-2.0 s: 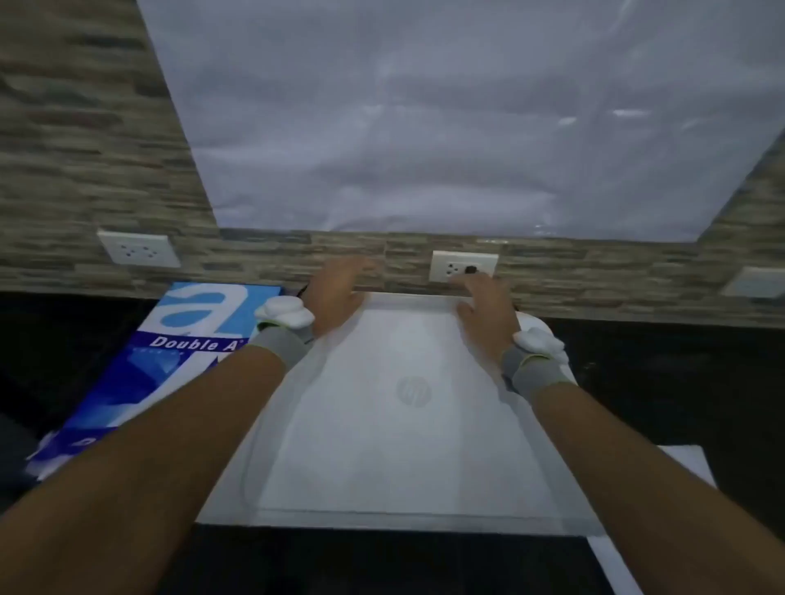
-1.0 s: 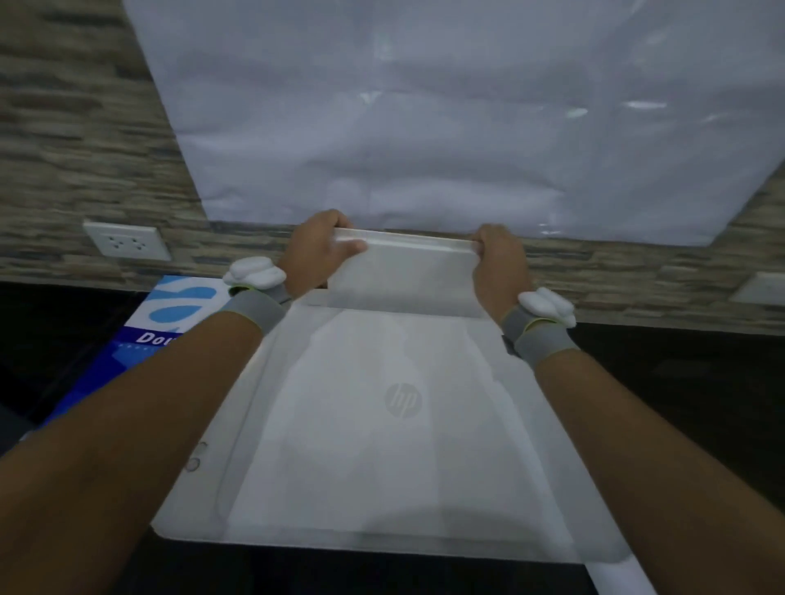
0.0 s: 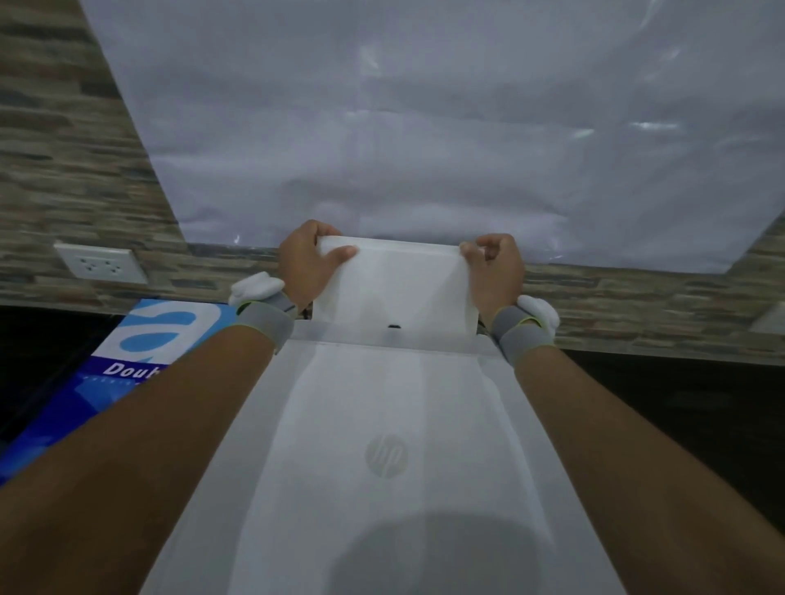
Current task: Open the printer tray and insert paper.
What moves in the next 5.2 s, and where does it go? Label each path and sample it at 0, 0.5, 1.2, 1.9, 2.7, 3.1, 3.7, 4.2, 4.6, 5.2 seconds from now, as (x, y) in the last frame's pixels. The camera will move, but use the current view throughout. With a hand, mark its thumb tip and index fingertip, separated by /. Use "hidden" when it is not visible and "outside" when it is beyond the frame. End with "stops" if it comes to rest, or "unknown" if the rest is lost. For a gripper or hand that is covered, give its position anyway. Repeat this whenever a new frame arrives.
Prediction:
white printer input tray flap: (395, 282) (396, 285) (380, 297) stops
thin stack of blank white paper: hidden hidden hidden (46, 544) outside outside outside outside outside (239, 309)
left hand: (352, 244)/(334, 237) (326, 260)/(313, 232) outside (32, 525)/(48, 519) outside outside outside outside outside (126, 265)/(127, 238)
right hand: (464, 242)/(476, 242) (453, 270)/(482, 252) outside outside outside (124, 562)/(127, 581) (84, 582)/(106, 572) outside outside/(41, 527) (327, 311)/(351, 313)

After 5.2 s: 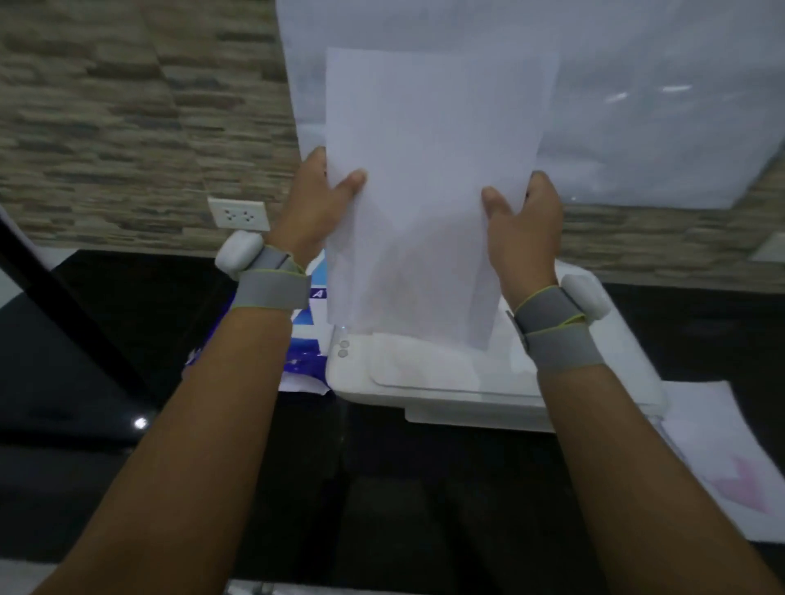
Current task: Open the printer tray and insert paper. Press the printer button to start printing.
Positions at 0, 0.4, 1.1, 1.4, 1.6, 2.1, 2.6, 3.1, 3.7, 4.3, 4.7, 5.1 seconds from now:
thin stack of blank white paper: (427, 196) (523, 183) (510, 181) (510, 131) (507, 115) (490, 153) (488, 187) (482, 200) stops
left hand: (359, 174)/(351, 161) (442, 160)/(437, 157) (438, 211)/(427, 198) (445, 154)/(427, 150) (447, 139)/(425, 145) (435, 170)/(422, 167) (433, 208)/(416, 207) (424, 230)/(407, 223) (426, 234)/(407, 242) (420, 239)/(404, 243) (408, 240)/(396, 225) (373, 276)/(358, 258)
right hand: (489, 187)/(499, 190) (580, 170)/(589, 172) (560, 220)/(561, 218) (561, 178)/(569, 181) (557, 168)/(560, 166) (545, 186)/(547, 183) (538, 224)/(538, 219) (536, 238)/(534, 238) (538, 242)/(538, 247) (530, 231)/(539, 246) (522, 251)/(535, 238) (454, 295)/(460, 271)

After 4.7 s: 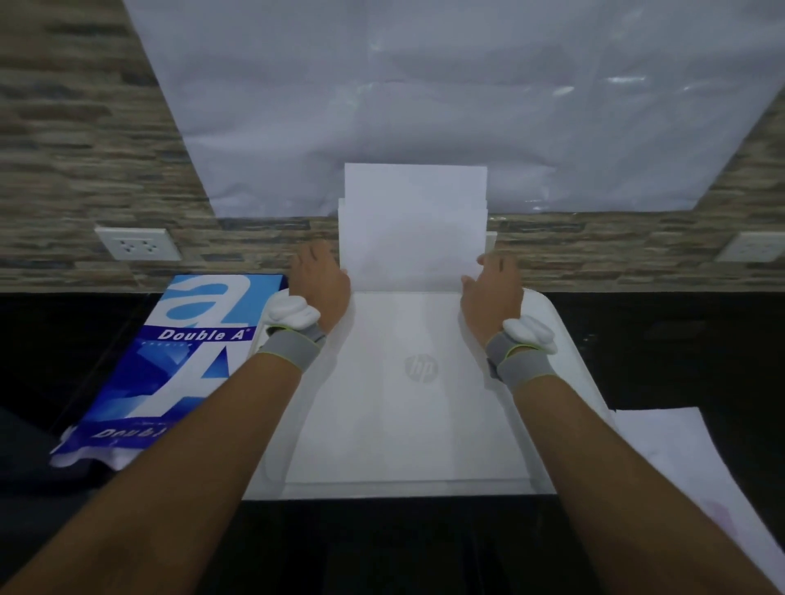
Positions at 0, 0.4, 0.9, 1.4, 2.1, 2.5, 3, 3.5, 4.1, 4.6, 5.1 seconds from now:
left hand: (335, 270)/(321, 251) (291, 320)/(273, 296) (248, 331)/(254, 340) (249, 337)/(252, 337) (248, 332)/(244, 329) (252, 328)/(244, 344) (254, 327)/(245, 343) (250, 331)/(246, 333) (253, 328)/(246, 341) (249, 331)/(246, 330) (248, 336)/(253, 338)
right hand: (467, 276)/(482, 260) (382, 343)/(391, 310) (247, 440)/(226, 429) (250, 446)/(230, 438) (252, 436)/(232, 415) (253, 435)/(234, 417) (253, 434)/(235, 415) (251, 433)/(236, 415) (252, 433)/(236, 415) (255, 430)/(239, 412) (296, 394)/(292, 362)

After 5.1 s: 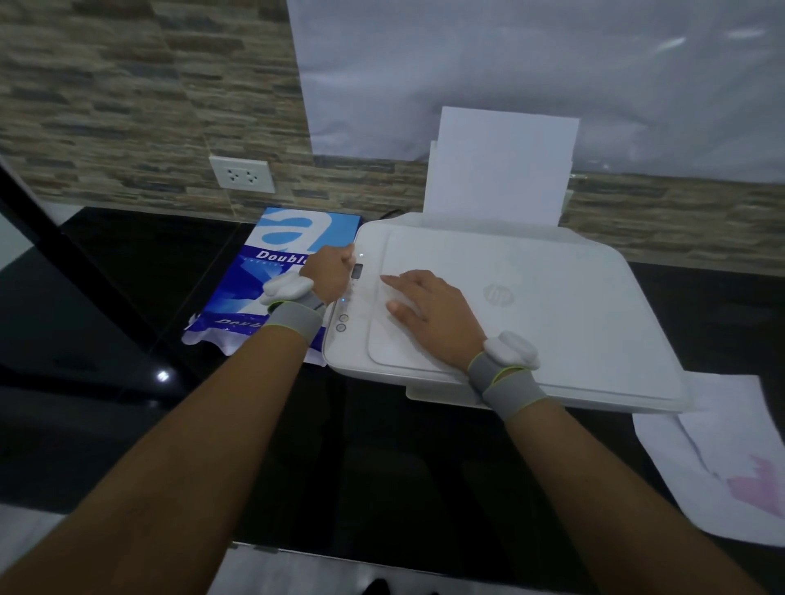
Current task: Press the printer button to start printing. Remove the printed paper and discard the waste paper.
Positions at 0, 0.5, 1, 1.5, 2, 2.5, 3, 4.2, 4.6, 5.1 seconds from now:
white sheet with small printed text: hidden hidden hidden hidden hidden hidden hidden (492, 520) (489, 551) (537, 475)
left hand: (344, 255)/(344, 260) (410, 259)/(404, 236) (444, 272)/(437, 246) (445, 274)/(438, 249) (467, 336)/(468, 318) (445, 413)/(448, 453) (394, 388)/(401, 410) (418, 415)/(409, 424) (415, 440)/(414, 423) (424, 368)/(408, 349)
right hand: (392, 299)/(386, 276) (450, 286)/(451, 265) (473, 286)/(471, 267) (476, 287)/(473, 268) (501, 350)/(488, 331) (512, 455)/(520, 466) (556, 420)/(582, 432) (535, 445)/(568, 422) (541, 474)/(552, 455) (583, 406)/(597, 405)

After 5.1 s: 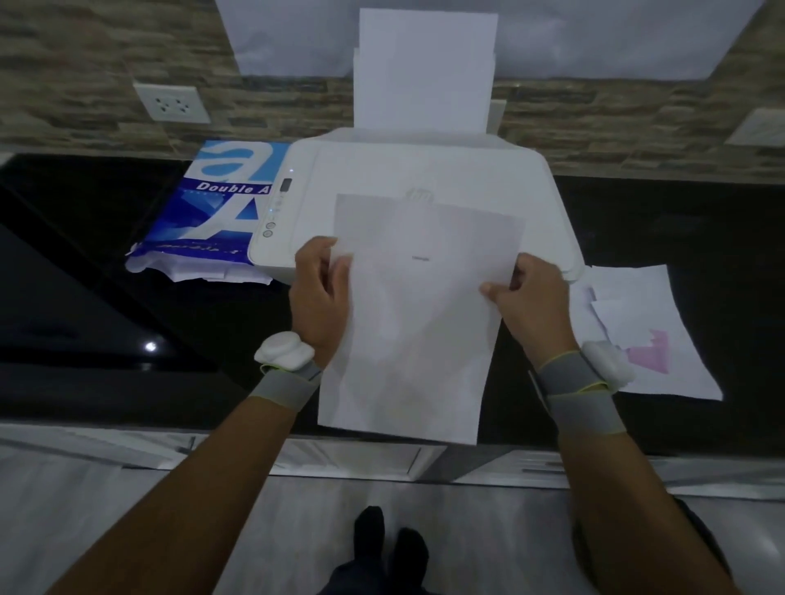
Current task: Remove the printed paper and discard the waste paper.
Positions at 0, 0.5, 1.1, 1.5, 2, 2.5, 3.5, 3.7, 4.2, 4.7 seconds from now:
white sheet with small printed text: (415, 317) (419, 222) (413, 215) (419, 216) (419, 216) (419, 216) hidden hidden hidden hidden
waste paper with pink and white scraps: (640, 329) (640, 329) (640, 329) (640, 329) (640, 329) (652, 328) outside outside outside (768, 592)
left hand: (339, 257)/(324, 242) (346, 163)/(352, 147) (352, 172)/(350, 153) (377, 179)/(360, 158) (595, 164)/(587, 146) (594, 314)/(575, 293) (722, 353)/(691, 347) outside outside (723, 527)/(696, 528)
right hand: (483, 281)/(497, 280) (488, 178)/(498, 148) (467, 172)/(466, 173) (471, 199)/(483, 180) (656, 223)/(657, 217) (694, 329)/(701, 319) outside outside outside outside

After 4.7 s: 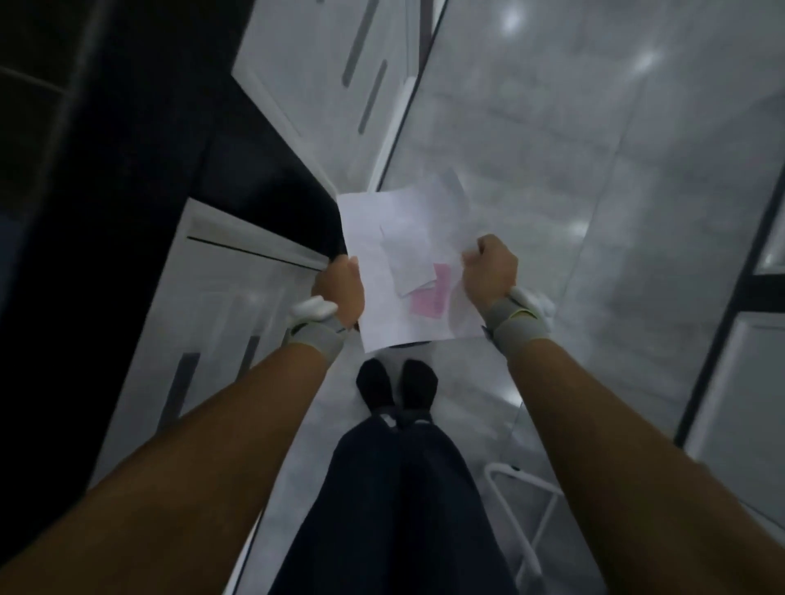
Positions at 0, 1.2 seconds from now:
left hand: (348, 256)/(345, 279) (364, 285)/(365, 291)
right hand: (475, 258)/(472, 258) (447, 271)/(453, 264)

